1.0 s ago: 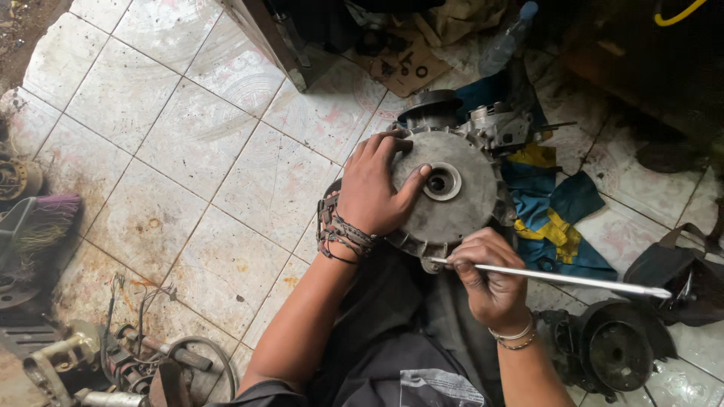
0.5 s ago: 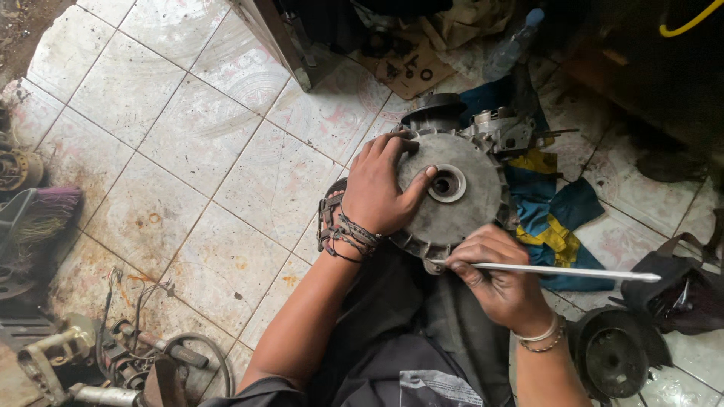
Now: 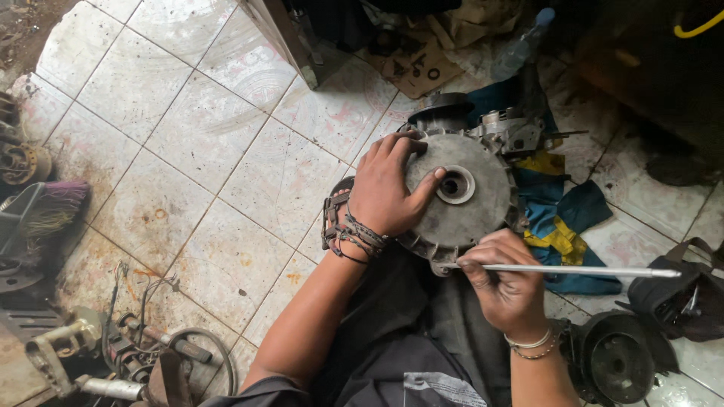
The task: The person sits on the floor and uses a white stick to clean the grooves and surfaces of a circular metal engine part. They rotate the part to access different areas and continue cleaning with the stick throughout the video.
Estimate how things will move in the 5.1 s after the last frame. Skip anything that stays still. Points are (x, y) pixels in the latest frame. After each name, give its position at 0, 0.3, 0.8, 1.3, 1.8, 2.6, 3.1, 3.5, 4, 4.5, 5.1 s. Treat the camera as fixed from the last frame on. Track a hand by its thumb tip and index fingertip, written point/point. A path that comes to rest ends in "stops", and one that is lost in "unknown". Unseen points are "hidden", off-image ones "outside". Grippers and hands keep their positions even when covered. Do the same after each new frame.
long silver-white metal stick: (559, 269) (567, 272) (551, 275) (569, 279) (577, 290) (562, 294) (558, 284) (531, 283) (580, 283) (565, 300) (537, 339)
right hand: (463, 261)/(461, 266) (468, 262)/(463, 266) (456, 260)/(452, 262) (470, 263)/(465, 266) (492, 268)/(479, 272) (480, 268)/(468, 267) (475, 265)/(468, 263) (449, 268)/(443, 260) (493, 269)/(482, 270) (480, 276)/(470, 277) (465, 280)/(458, 271)

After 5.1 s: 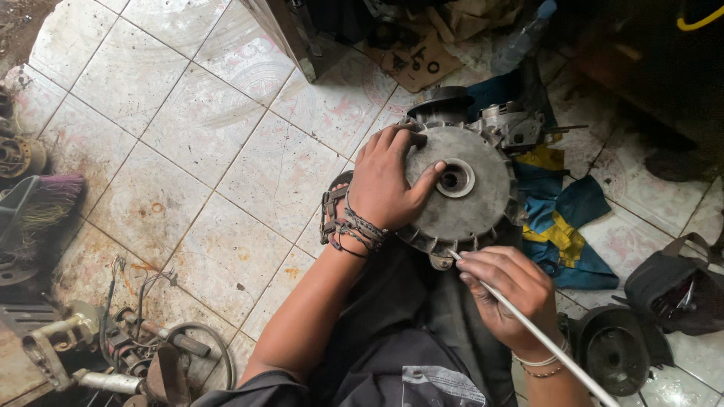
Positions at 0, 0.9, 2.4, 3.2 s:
long silver-white metal stick: (536, 331) (552, 240) (552, 258) (552, 278)
right hand: (464, 273)/(458, 264) (467, 254)/(469, 254) (448, 246)/(447, 250) (447, 255)/(445, 256)

